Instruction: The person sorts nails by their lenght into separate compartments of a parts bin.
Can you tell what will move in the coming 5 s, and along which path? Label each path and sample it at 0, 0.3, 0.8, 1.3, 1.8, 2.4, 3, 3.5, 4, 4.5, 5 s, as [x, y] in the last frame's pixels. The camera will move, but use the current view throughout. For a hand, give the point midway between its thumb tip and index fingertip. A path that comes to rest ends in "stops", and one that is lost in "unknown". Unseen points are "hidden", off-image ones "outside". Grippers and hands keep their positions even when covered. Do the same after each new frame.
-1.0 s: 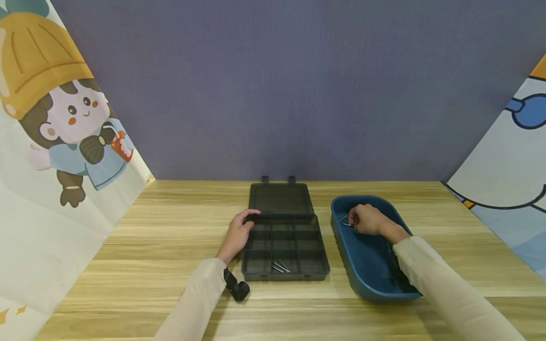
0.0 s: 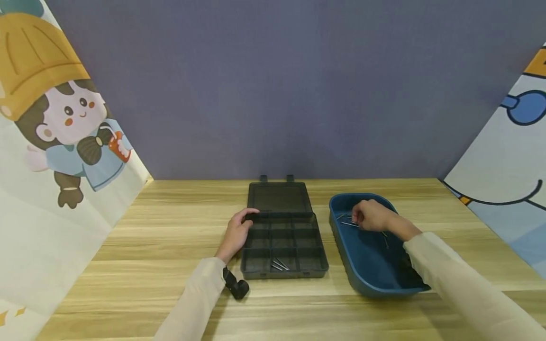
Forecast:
long silver nail: [354, 224] [356, 227] [359, 231] [351, 230] [335, 235] [310, 244] [289, 249] [282, 253] [280, 254] [278, 264] [278, 264]
right hand: [361, 226] [366, 229] [367, 234] [359, 233] [343, 237] [318, 246] [297, 252] [290, 257] [288, 258] [288, 256] [302, 249]

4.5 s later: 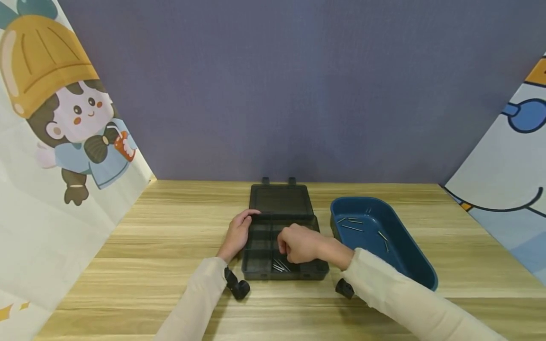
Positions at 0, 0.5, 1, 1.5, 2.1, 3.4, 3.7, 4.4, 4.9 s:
right hand: [289, 257] [304, 251] [326, 243] [342, 232] [354, 223] [350, 231] stops

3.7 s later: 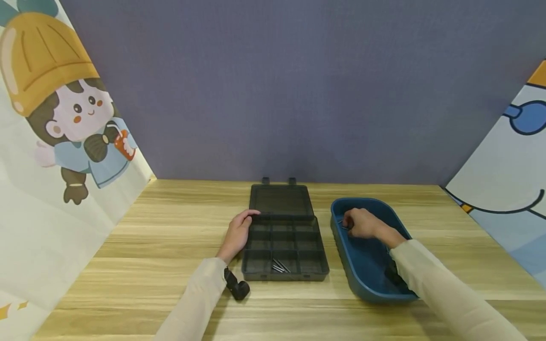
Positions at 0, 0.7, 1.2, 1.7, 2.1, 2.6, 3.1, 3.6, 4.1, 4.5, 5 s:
long silver nail: [348, 227] [346, 230] [346, 231] [349, 232] [350, 233] [351, 237] [351, 227] [342, 222] [320, 229] [302, 239] [290, 250]
right hand: [350, 233] [352, 236] [351, 235] [354, 235] [357, 236] [358, 238] [359, 230] [350, 224] [328, 233] [309, 242] [296, 253]

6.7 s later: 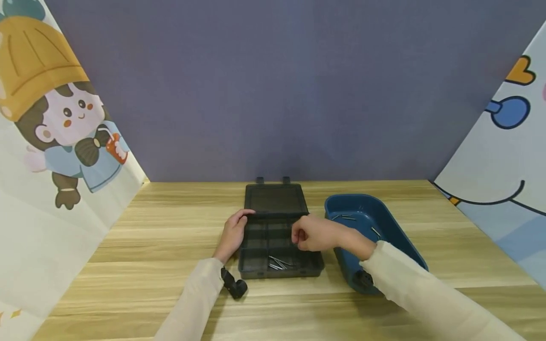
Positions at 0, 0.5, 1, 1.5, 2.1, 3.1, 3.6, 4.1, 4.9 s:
short silver nail: [375, 231] hidden hidden hidden hidden hidden [358, 232] stops
short silver nail: [379, 242] [379, 242] [379, 242] [379, 242] hidden hidden hidden [361, 237] [360, 240]
right hand: [300, 247] [333, 232] [351, 225] [363, 227] [375, 232] [368, 233] stops

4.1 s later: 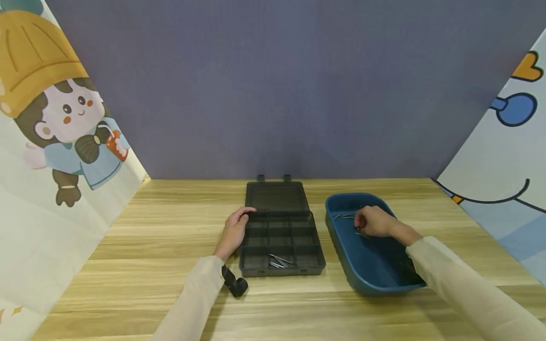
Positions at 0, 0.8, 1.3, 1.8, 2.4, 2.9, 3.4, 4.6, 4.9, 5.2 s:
short silver nail: [357, 229] [361, 232] [358, 232] [358, 227] [349, 226] [330, 229] [311, 228] [282, 231] [280, 231] [282, 242]
right hand: [363, 232] [367, 233] [365, 234] [362, 227] [354, 230] [336, 231] [317, 229] [288, 232] stops

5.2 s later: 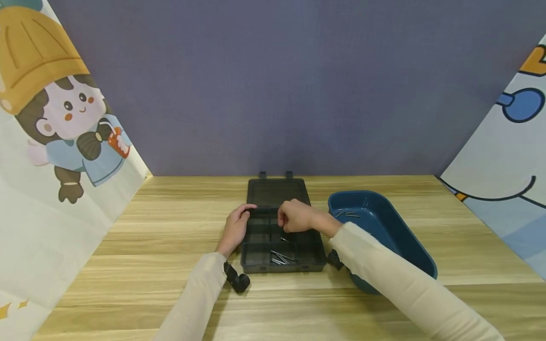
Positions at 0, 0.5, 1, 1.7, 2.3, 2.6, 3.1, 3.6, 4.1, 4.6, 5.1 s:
right hand: [287, 229] [293, 224] [316, 220] [344, 219] [361, 226] [367, 230] [369, 235] stops

